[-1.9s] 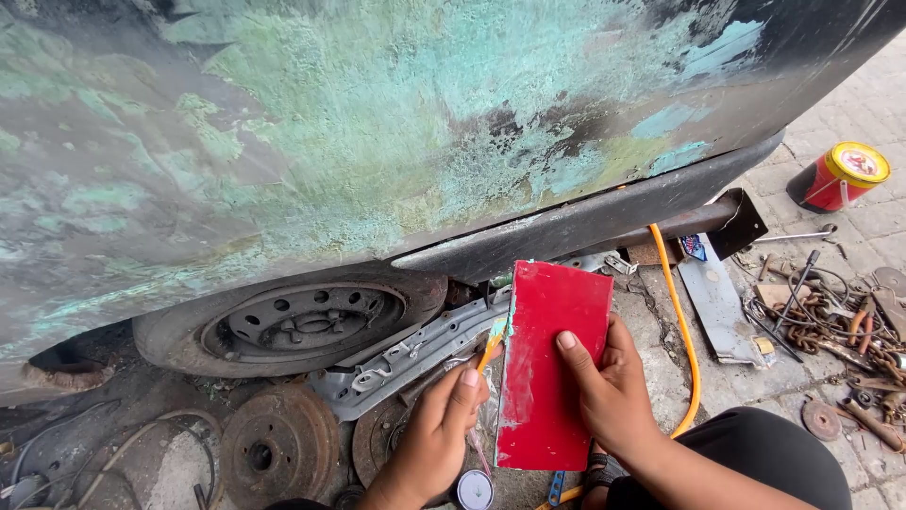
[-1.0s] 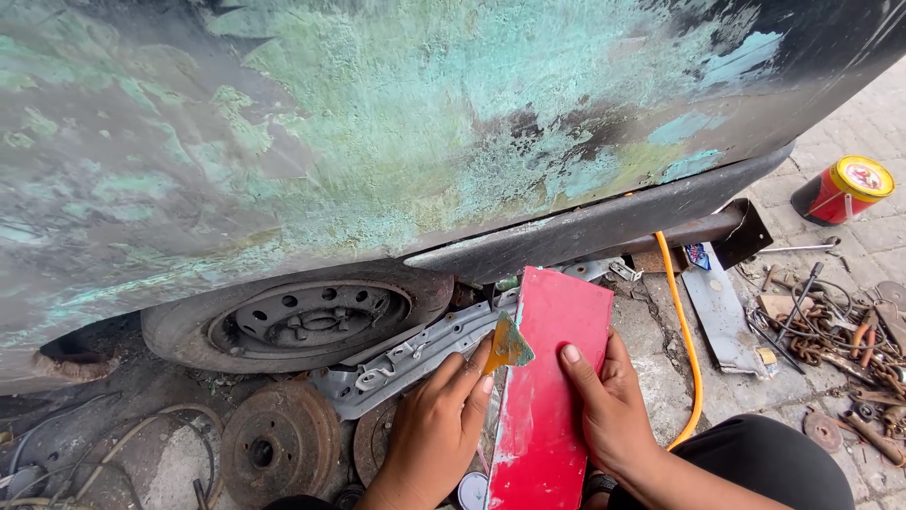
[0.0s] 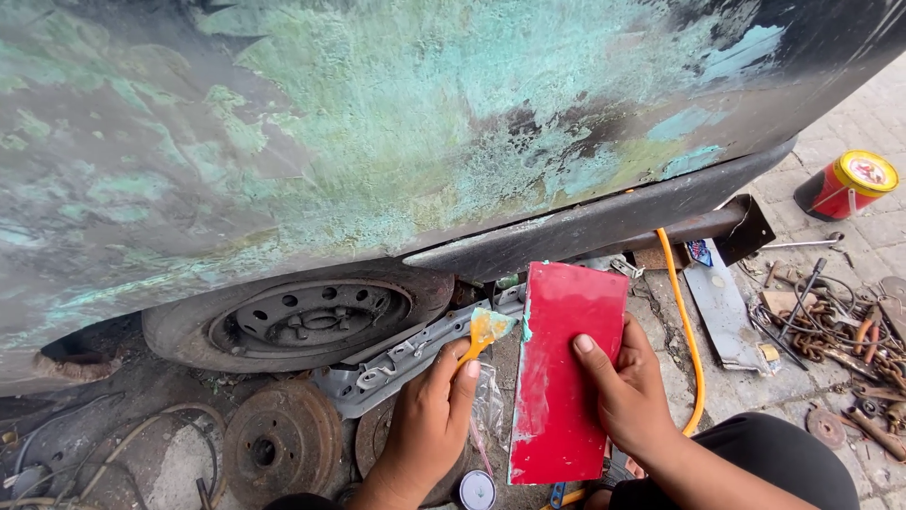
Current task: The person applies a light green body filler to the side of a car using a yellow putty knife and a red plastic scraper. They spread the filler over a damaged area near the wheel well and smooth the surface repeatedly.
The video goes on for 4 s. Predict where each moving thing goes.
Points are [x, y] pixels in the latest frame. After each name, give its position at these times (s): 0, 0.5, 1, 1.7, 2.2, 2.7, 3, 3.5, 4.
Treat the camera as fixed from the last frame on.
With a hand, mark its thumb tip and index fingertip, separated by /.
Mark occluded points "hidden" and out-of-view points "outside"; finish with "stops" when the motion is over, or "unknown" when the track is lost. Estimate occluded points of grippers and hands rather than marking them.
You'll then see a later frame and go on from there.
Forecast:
yellow putty knife: [481, 337] [469, 336] [491, 351] [495, 359] [477, 356] [535, 258] [686, 50] [623, 23] [632, 30]
red plastic scraper: [568, 374] [600, 340] [603, 358] [589, 368] [567, 320] [573, 298] [574, 319] stops
left hand: [472, 368]/[475, 350] [460, 365]/[484, 360] [479, 379]/[501, 380] [485, 385]/[508, 385] [463, 385]/[491, 377] [506, 300]/[516, 235] [606, 101]/[674, 36] [529, 60]/[616, 24] [566, 75]/[615, 47]
right hand: [584, 342]/[583, 315] [620, 340]/[619, 305] [586, 364]/[574, 346] [576, 370]/[559, 352] [577, 340]/[574, 320] [585, 320]/[572, 295] [590, 339]/[575, 317] stops

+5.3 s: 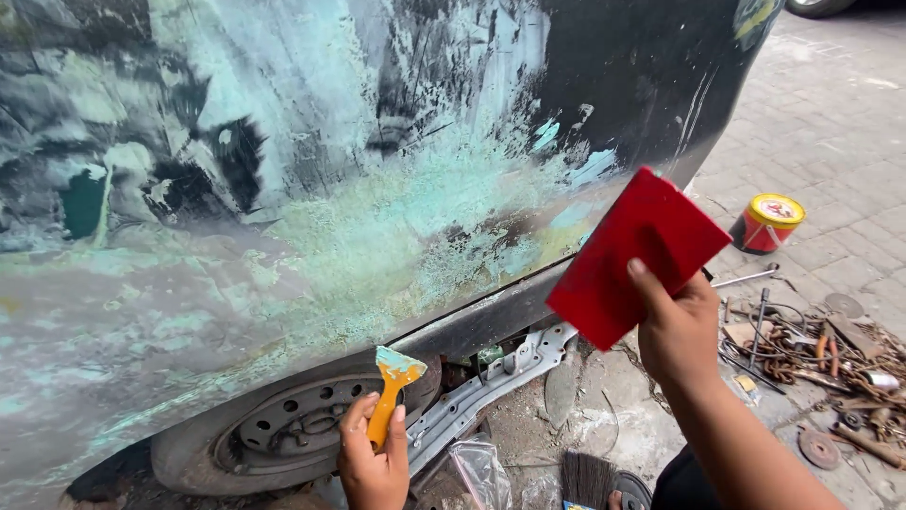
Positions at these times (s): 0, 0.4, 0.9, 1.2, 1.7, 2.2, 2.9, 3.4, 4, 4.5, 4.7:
yellow putty knife: [392, 385] [391, 383] [389, 392] [394, 388] [401, 388] [402, 388] [405, 392] [408, 395] [419, 393] stops
red plastic scraper: [637, 258] [553, 173] [543, 174] [553, 212] [558, 220] [593, 207] [577, 199] [682, 165] [583, 197] [592, 190] [566, 163]
left hand: [399, 415]/[372, 399] [397, 412]/[374, 395] [395, 422]/[372, 404] [399, 418]/[379, 401] [405, 418]/[384, 400] [406, 419]/[385, 400] [407, 422]/[387, 403] [408, 425]/[392, 405] [419, 424]/[402, 403] stops
right hand: [635, 265]/[638, 246] [552, 210]/[555, 159] [548, 227]/[549, 166] [558, 233]/[549, 202] [561, 243]/[553, 214] [588, 228]/[591, 191] [574, 180]/[585, 186] [680, 169]/[678, 145] [577, 207]/[574, 169] [588, 203]/[588, 162] [570, 198]/[575, 144]

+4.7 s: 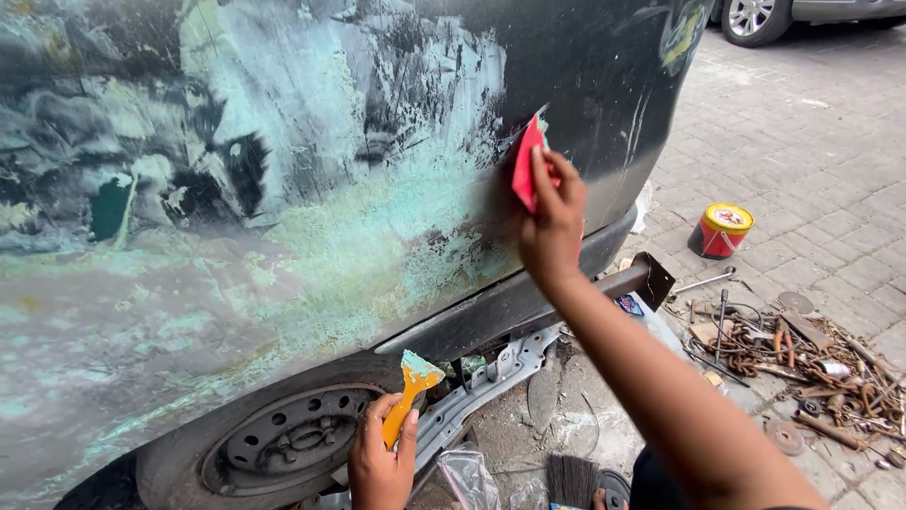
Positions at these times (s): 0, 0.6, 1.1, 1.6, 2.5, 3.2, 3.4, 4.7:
yellow putty knife: [411, 390] [413, 388] [409, 388] [422, 399] [450, 395] [460, 405] [460, 404] [469, 411]
red plastic scraper: [534, 167] [533, 209] [533, 220] [520, 368] [560, 307] [567, 355] [552, 363] [525, 402]
left hand: [412, 417]/[397, 399] [416, 414]/[400, 397] [411, 414]/[396, 398] [414, 424]/[412, 410] [446, 412]/[449, 417] [455, 421]/[461, 427] [455, 421]/[461, 433] [461, 426]/[468, 435]
right hand: [539, 199]/[540, 150] [519, 215]/[511, 174] [521, 226]/[498, 188] [519, 336]/[516, 318] [582, 298]/[580, 283] [577, 361]/[564, 342] [552, 375]/[542, 365] [516, 411]/[500, 399]

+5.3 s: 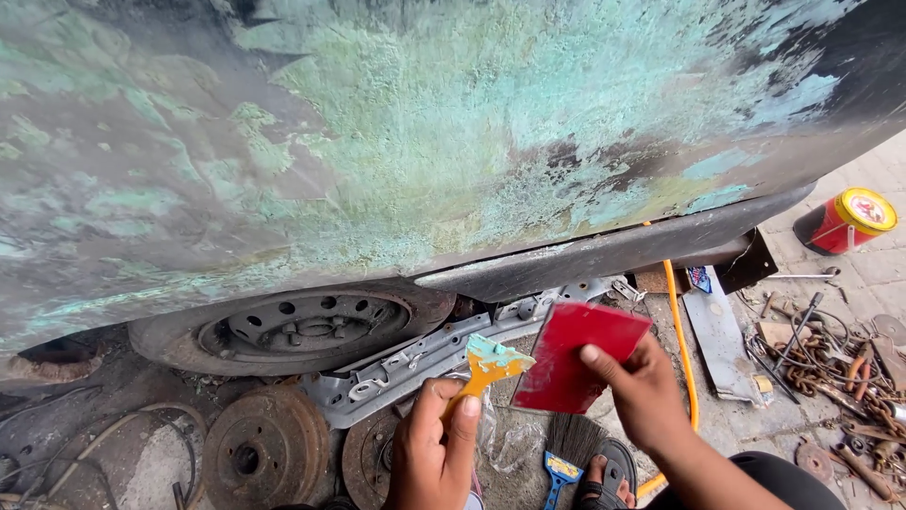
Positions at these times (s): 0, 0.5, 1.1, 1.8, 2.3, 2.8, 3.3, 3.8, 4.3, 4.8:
yellow putty knife: [481, 378] [553, 418] [508, 388] [486, 383] [493, 384] [515, 393] [506, 382] [509, 386] [527, 402] [522, 400]
red plastic scraper: [580, 358] [678, 404] [689, 343] [623, 354] [714, 283] [760, 365] [736, 372] [723, 404] [665, 402] [624, 407]
left hand: [472, 407]/[471, 403] [538, 437]/[534, 439] [497, 414]/[506, 407] [476, 409]/[487, 402] [484, 409]/[493, 407] [506, 420]/[517, 414] [499, 409]/[502, 398] [502, 410]/[502, 398] [516, 424]/[520, 418] [512, 427]/[512, 432]
right hand: [589, 355]/[594, 332] [660, 320]/[634, 346] [705, 349]/[723, 332] [675, 394]/[659, 380] [745, 371]/[761, 344] [688, 398]/[701, 371] [665, 387]/[657, 384] [640, 401]/[629, 385] [587, 417]/[575, 405] [564, 413]/[556, 380]

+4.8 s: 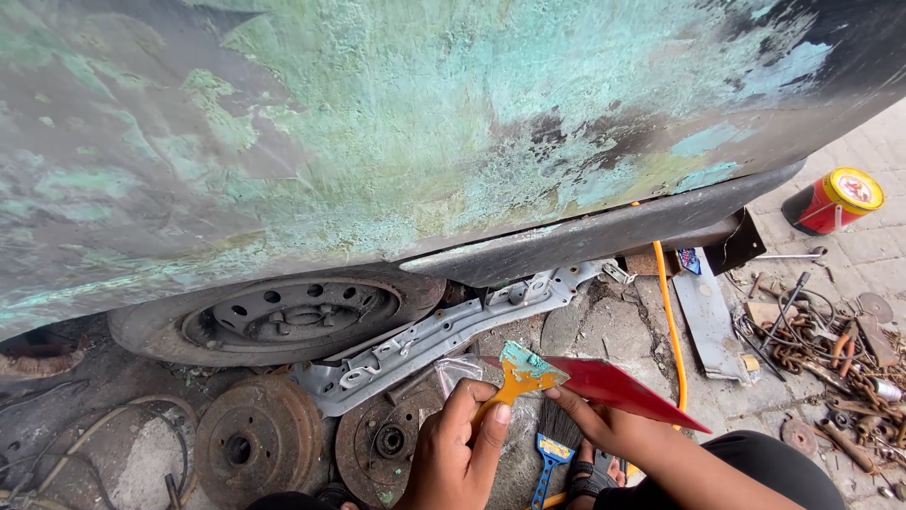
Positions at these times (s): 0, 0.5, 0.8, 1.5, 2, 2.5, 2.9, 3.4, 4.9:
yellow putty knife: [511, 385] [504, 385] [444, 356] [492, 352] [517, 368] [520, 362] [491, 348] [503, 362] [501, 360]
red plastic scraper: [613, 390] [589, 384] [551, 326] [579, 328] [590, 328] [609, 318] [665, 309] [668, 380] [598, 323]
left hand: [501, 412]/[501, 417] [492, 412]/[491, 416] [437, 390]/[439, 387] [476, 386]/[478, 375] [500, 407]/[501, 379] [489, 401]/[496, 376] [468, 372]/[473, 383] [482, 384]/[491, 399] [482, 385]/[478, 376]
right hand: [554, 397]/[546, 365] [545, 385]/[531, 358] [548, 357]/[547, 343] [569, 351]/[557, 330] [573, 356]/[566, 339] [596, 345]/[586, 327] [636, 334]/[640, 311] [595, 370]/[587, 341] [581, 339]/[575, 314]

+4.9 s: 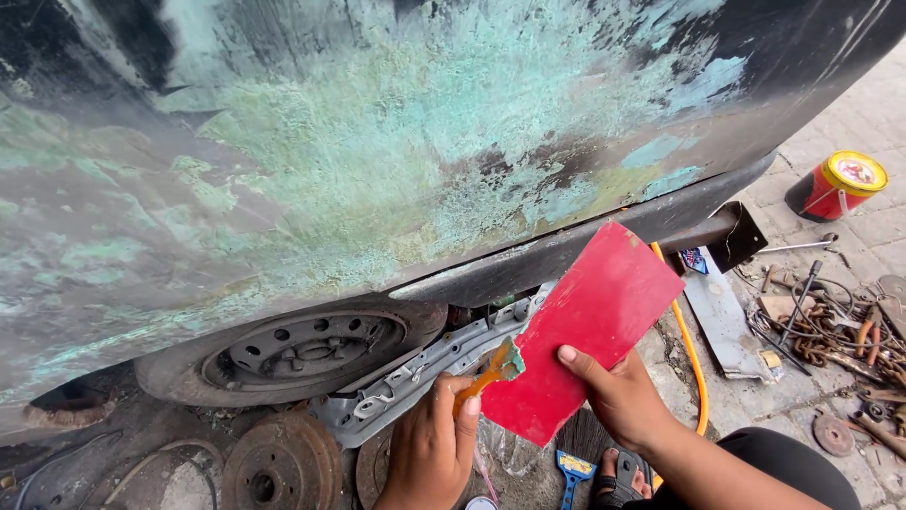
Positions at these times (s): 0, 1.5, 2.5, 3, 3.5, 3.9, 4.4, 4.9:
yellow putty knife: [490, 375] [464, 370] hidden hidden [485, 383] [470, 371] [495, 389] [500, 394]
red plastic scraper: [583, 331] [586, 329] [554, 357] [554, 359] [616, 316] [596, 316] stops
left hand: [472, 401]/[471, 392] [456, 402]/[457, 382] [470, 422]/[481, 387] [465, 421]/[488, 388] [482, 406]/[493, 382] [477, 403]/[481, 404] [502, 420]/[501, 424] [510, 426]/[504, 436]
right hand: [567, 349]/[561, 325] [581, 347]/[569, 323] [563, 353]/[540, 343] [564, 352]/[540, 345] [627, 323]/[603, 304] [596, 329]/[584, 304] [595, 327]/[582, 307] [594, 327]/[578, 310]

